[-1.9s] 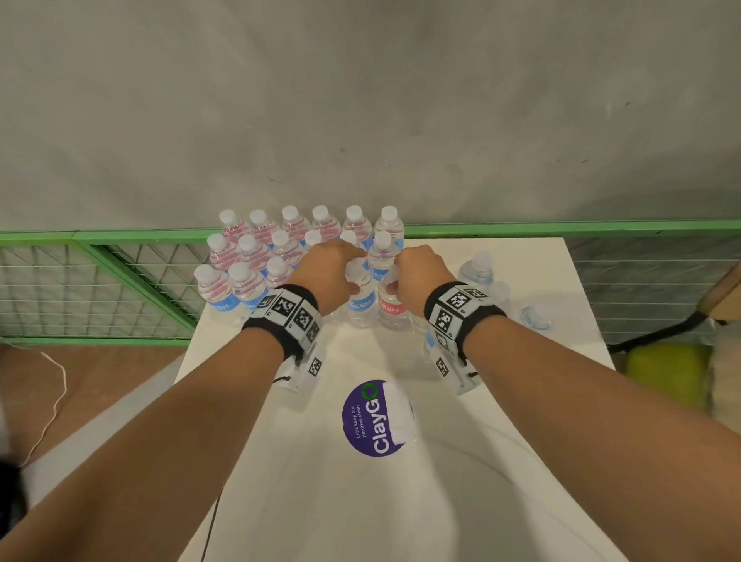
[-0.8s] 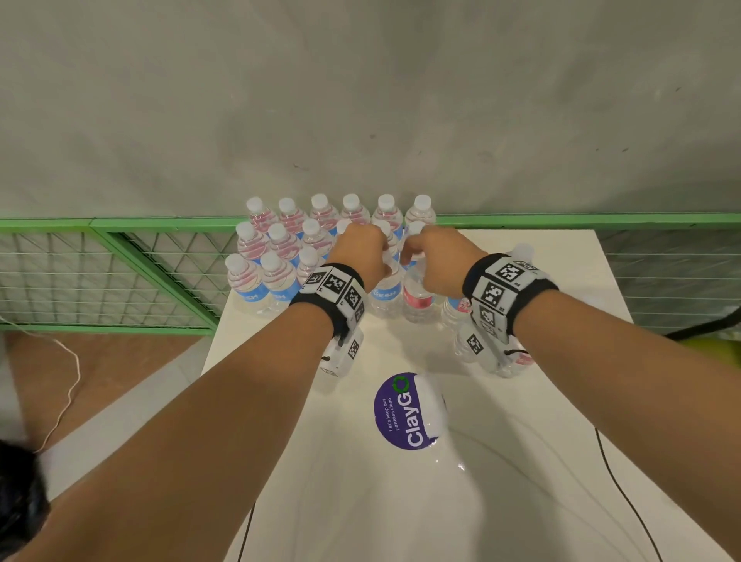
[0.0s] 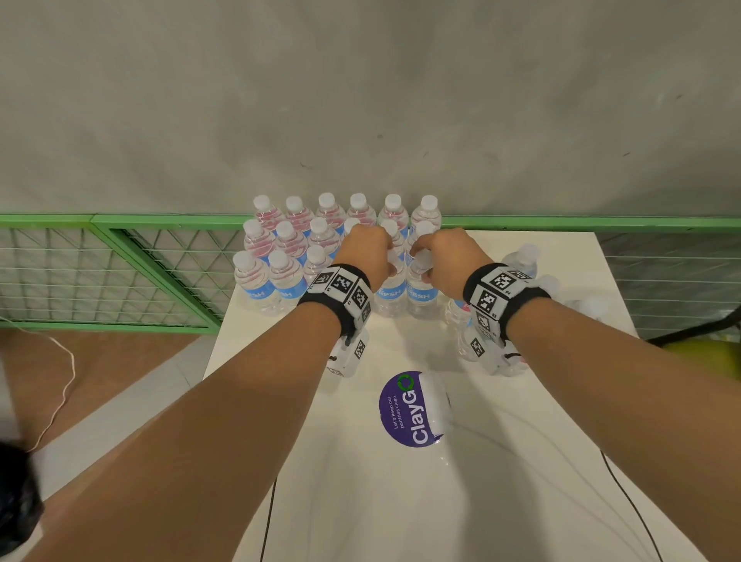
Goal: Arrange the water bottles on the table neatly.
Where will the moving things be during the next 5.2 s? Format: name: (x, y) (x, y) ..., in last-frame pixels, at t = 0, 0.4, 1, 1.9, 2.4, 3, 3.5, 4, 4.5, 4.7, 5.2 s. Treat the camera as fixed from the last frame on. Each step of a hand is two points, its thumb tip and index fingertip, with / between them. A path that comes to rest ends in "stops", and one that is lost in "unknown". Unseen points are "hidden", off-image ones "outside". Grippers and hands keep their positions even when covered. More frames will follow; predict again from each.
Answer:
small clear water bottle: (469, 342) (469, 342) (495, 337) (246, 393) (238, 327) (243, 318) (241, 321) (243, 315) (245, 315) stops
small clear water bottle: (513, 357) (520, 353) (530, 347) (344, 392) (291, 325) (290, 313) (291, 313) (289, 314) (284, 319) (287, 318) (288, 312)
left hand: (392, 267)/(384, 255) (400, 266)/(399, 220) (511, 337)/(513, 299) (247, 382)/(249, 355) (231, 317)/(240, 290) (256, 300)/(236, 280) (250, 306)/(239, 280) (229, 306)/(241, 280) (234, 310)/(242, 283) stops
right hand: (429, 268)/(413, 252) (475, 249)/(469, 213) (548, 356)/(544, 317) (340, 394)/(335, 375) (281, 317)/(288, 311) (278, 305)/(289, 297) (279, 305)/(287, 297) (270, 304)/(288, 292) (266, 322)/(264, 297) (268, 318)/(272, 290) (282, 308)/(275, 285)

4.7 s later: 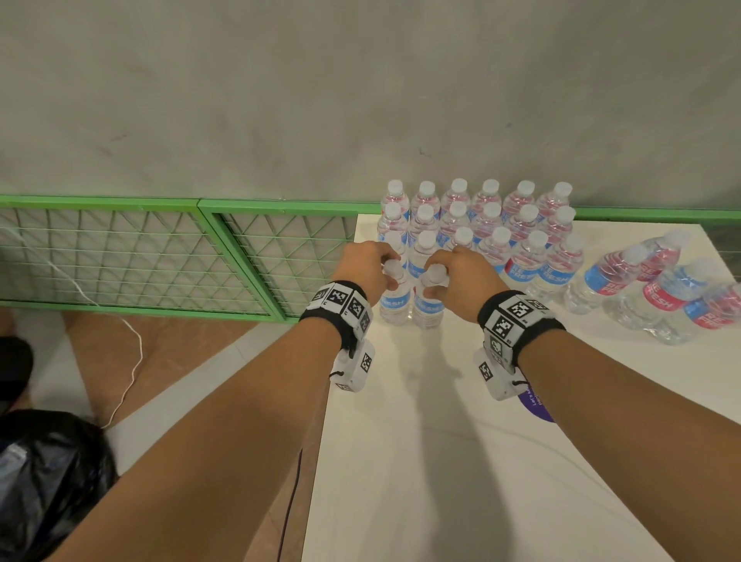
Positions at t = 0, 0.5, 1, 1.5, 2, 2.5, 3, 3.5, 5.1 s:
small clear water bottle: (668, 292) (668, 292) (668, 292) (668, 292) (660, 304) (618, 332) (479, 314) (476, 301) (468, 288)
small clear water bottle: (711, 309) (711, 309) (711, 309) (711, 309) (704, 312) (687, 336) (555, 314) (505, 298) hidden
left hand: (391, 288)/(394, 262) (393, 286)/(395, 263) (395, 286)/(395, 256) (556, 308)/(569, 293) (710, 302)/(731, 252) (641, 315)/(651, 294) (482, 302)/(499, 287) (491, 282)/(493, 261) unknown
right hand: (428, 294)/(427, 268) (439, 285)/(428, 264) (441, 293)/(437, 252) (676, 321)/(668, 304) outside outside/(732, 303) (592, 317)/(581, 293) (535, 291)/(519, 269) unknown

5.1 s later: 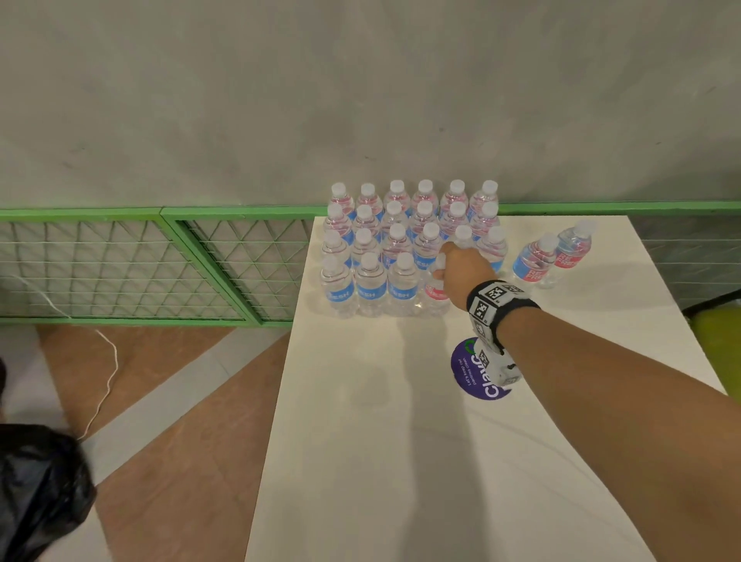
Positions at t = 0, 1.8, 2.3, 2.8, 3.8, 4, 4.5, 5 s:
small clear water bottle: (534, 262) (534, 262) (534, 262) (537, 270) (477, 290) stops
small clear water bottle: (572, 247) (572, 247) (572, 247) (572, 250) (503, 288) stops

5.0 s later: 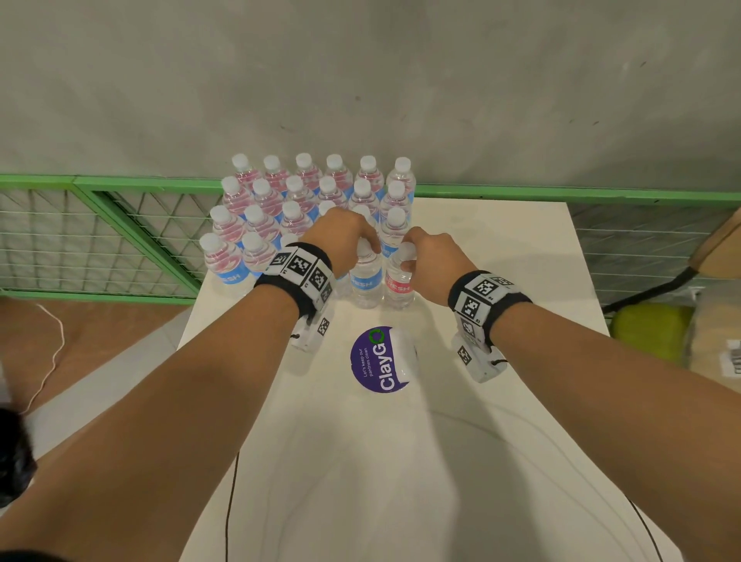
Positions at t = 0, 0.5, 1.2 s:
small clear water bottle: hidden (332, 269) (335, 284)
left hand: (345, 249)/(378, 250) (323, 244)/(337, 234) (360, 254)/(364, 232)
right hand: (407, 266)/(406, 242) (407, 266)/(407, 245) (410, 271)/(389, 248)

